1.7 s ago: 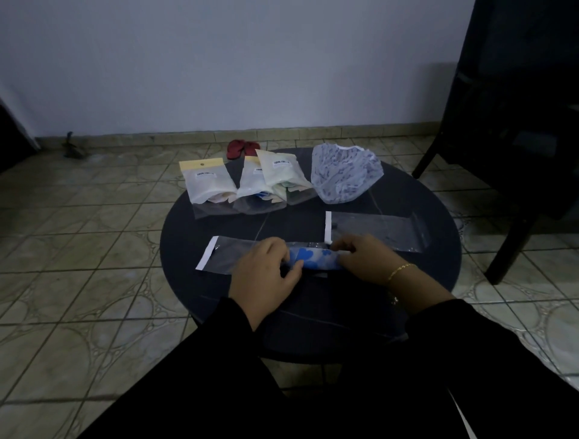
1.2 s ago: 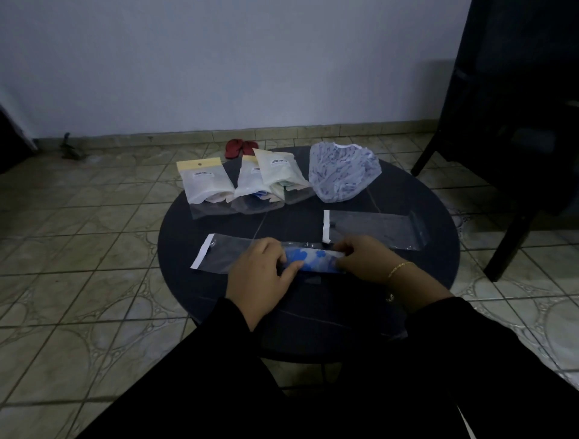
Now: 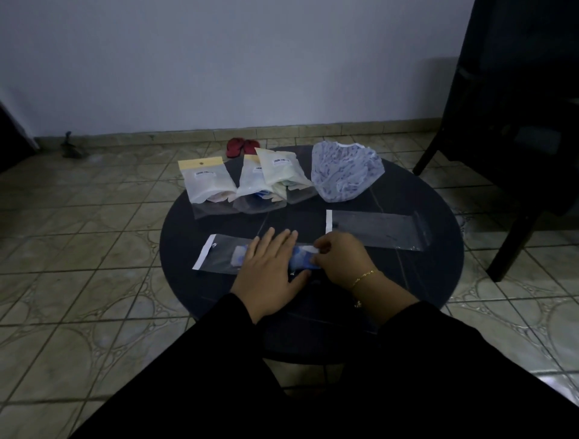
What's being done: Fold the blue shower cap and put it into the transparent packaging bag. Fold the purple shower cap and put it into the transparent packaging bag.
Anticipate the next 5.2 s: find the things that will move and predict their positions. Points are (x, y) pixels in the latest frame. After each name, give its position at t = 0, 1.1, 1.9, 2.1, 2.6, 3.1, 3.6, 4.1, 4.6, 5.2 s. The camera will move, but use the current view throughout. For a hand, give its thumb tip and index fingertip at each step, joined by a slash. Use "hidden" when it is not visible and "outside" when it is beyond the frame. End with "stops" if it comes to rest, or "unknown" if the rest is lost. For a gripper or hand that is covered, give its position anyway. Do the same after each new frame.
blue patterned shower cap: (282, 257) (279, 196) (313, 153) (314, 162) (320, 171) stops
transparent packaging bag: (267, 257) (278, 202) (316, 149) (320, 159) (324, 173) stops
purple patterned shower cap: (346, 170) (346, 170) (364, 166) (378, 166) (350, 156) (323, 198) (304, 212) (307, 220) (307, 233) (296, 269)
left hand: (308, 269)/(293, 226) (284, 221)/(268, 209) (317, 167)/(311, 158) (321, 175)/(314, 170) (330, 137)/(357, 171) (317, 207)/(327, 202) (292, 181)/(325, 201) (305, 216)/(320, 220) (261, 236)/(267, 238) (239, 223)/(242, 237)
right hand: (312, 255)/(314, 244) (303, 230)/(303, 226) (371, 171)/(367, 166) (389, 174)/(383, 166) (370, 168)/(370, 158) (343, 193)/(344, 199) (317, 190)/(316, 208) (306, 209)/(325, 205) (344, 237)/(347, 225) (362, 200)/(353, 236)

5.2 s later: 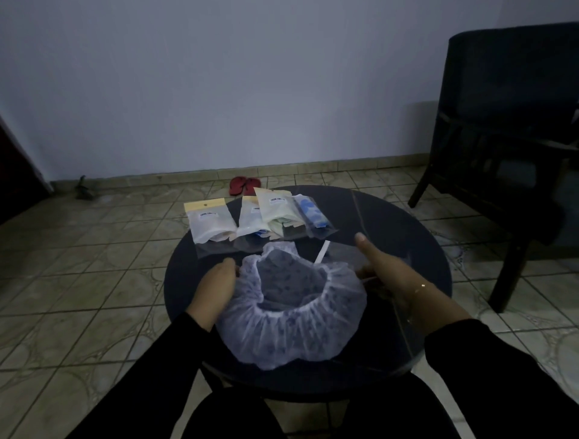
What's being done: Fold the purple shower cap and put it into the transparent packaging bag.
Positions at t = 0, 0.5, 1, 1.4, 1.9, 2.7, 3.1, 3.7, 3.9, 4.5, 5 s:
purple patterned shower cap: (291, 305) (294, 315) (293, 307) (297, 307) (315, 327) (316, 331) (320, 337) (316, 337) (314, 338) (316, 343) (311, 340)
left hand: (239, 261)/(242, 275) (255, 257)/(256, 265) (254, 267)/(236, 289) (244, 288)/(265, 262) (274, 250)/(253, 279) (273, 270)/(259, 288) (279, 259)/(262, 276) (281, 263)/(272, 268) (296, 254)/(284, 267) (308, 286)/(312, 265) (293, 301)/(280, 270)
right hand: (350, 239)/(344, 272) (309, 278)/(317, 278) (346, 261)/(356, 270) (352, 243)/(354, 267) (338, 267)/(337, 259) (346, 282)/(346, 277) (339, 266)/(343, 274) (338, 267)/(356, 279) (337, 260)/(347, 276) (335, 282)/(327, 264) (355, 278)/(358, 271)

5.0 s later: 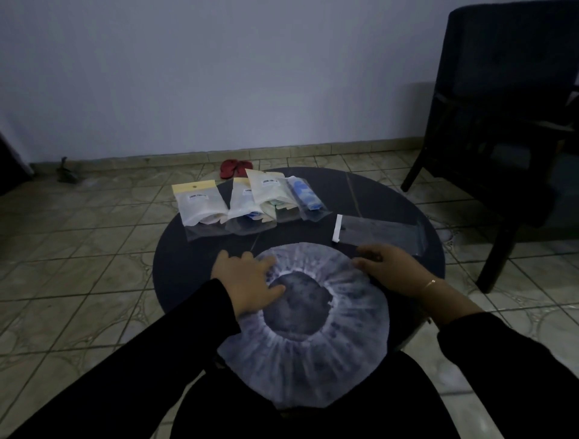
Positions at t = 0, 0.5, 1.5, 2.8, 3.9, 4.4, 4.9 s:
purple patterned shower cap: (304, 321) (307, 318) (299, 308) (291, 304) (298, 303) (299, 282) (292, 272)
left hand: (286, 284)/(273, 253) (279, 236)/(255, 260) (283, 338)/(278, 258) (269, 337)/(257, 264) (212, 311)/(237, 302) (221, 293)/(230, 296) (221, 271)/(213, 291)
right hand: (350, 260)/(352, 253) (341, 255)/(347, 266) (313, 281)/(313, 259) (306, 290)/(312, 259) (380, 294)/(353, 281) (380, 325)/(353, 287) (354, 293)/(374, 304)

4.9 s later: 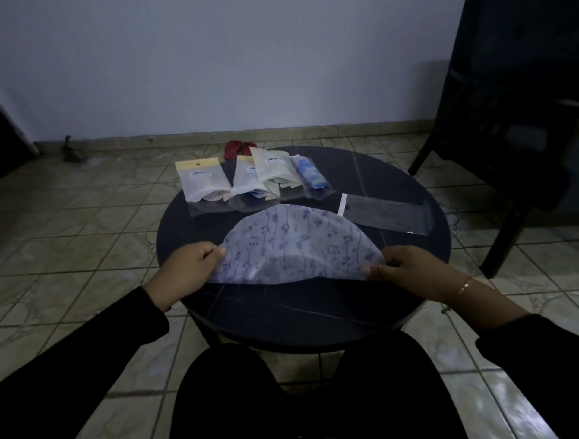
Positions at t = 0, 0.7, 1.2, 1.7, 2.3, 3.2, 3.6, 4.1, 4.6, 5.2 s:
purple patterned shower cap: (295, 247) (300, 251) (303, 250) (308, 252) (313, 255) (300, 253) (301, 249) (303, 252) (302, 248) (304, 244)
left hand: (224, 246)/(216, 265) (288, 247)/(293, 230) (307, 275)/(299, 226) (305, 278)/(297, 227) (305, 251)/(292, 235) (306, 273)/(279, 248) (324, 320)/(318, 304) (327, 319)/(317, 304) (322, 289)/(313, 299) (320, 290)/(326, 286)
right hand: (357, 268)/(377, 280) (318, 238)/(314, 213) (303, 252)/(307, 226) (339, 255)/(333, 232) (335, 260)/(367, 244) (323, 271)/(321, 266) (334, 301)/(326, 295) (335, 310)/(326, 296) (336, 284)/(339, 276) (332, 281)/(341, 273)

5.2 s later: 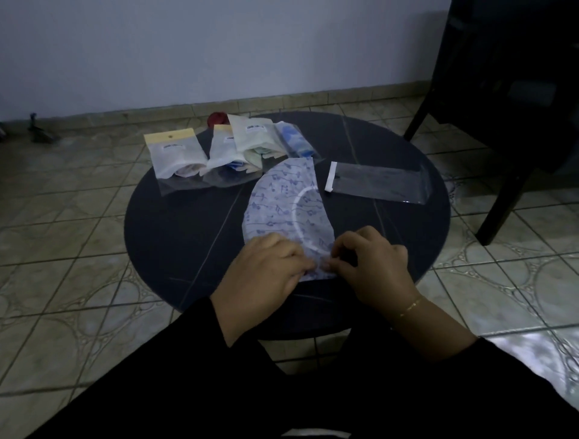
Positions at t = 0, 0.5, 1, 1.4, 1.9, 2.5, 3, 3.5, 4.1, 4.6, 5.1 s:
purple patterned shower cap: (288, 220) (288, 214) (289, 213) (289, 211) (287, 209) (290, 215) (288, 215) (288, 213) (295, 215) (299, 214) (303, 218)
left hand: (307, 270)/(314, 265) (316, 260)/(312, 266) (312, 262)/(305, 257) (293, 236)/(265, 265) (293, 248)/(304, 235) (303, 254)/(300, 246) (293, 241)/(273, 246) (305, 263)/(299, 240) (289, 242)/(280, 239) (296, 232)/(296, 210) (304, 245)/(302, 229)
right hand: (321, 260)/(331, 250) (320, 278)/(327, 258) (326, 251)/(333, 258) (322, 235)/(339, 256) (320, 234)/(320, 225) (318, 252)/(323, 253) (312, 243)/(345, 254) (316, 241)/(320, 226) (320, 236)/(337, 250) (323, 230)/(319, 211) (324, 249)/(316, 229)

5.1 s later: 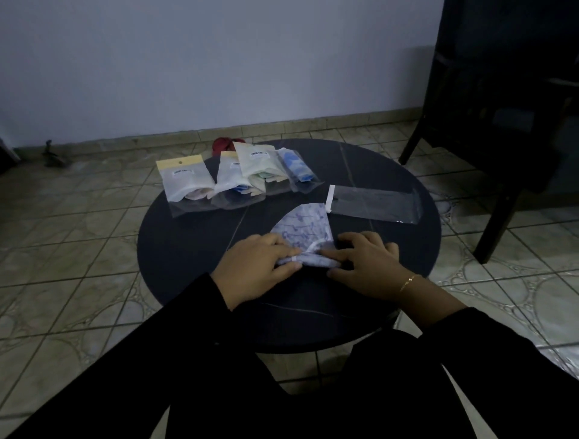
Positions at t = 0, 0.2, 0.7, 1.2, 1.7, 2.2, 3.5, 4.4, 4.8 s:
purple patterned shower cap: (303, 237) (306, 237) (305, 235) (307, 236) (308, 236) (297, 238) (305, 245) (380, 194) (393, 190)
left hand: (304, 263)/(303, 248) (299, 248)/(287, 262) (299, 233)/(278, 230) (306, 248)/(292, 236) (291, 224)/(281, 228) (285, 223)/(280, 208) (279, 228)/(261, 229) (386, 202)/(379, 216) (390, 208)/(381, 222)
right hand: (323, 267)/(315, 247) (323, 251)/(325, 256) (322, 238)/(337, 237) (324, 252)/(326, 238) (325, 223)/(334, 228) (300, 223)/(303, 208) (325, 242)/(323, 238) (392, 228)/(380, 225) (393, 217)/(394, 217)

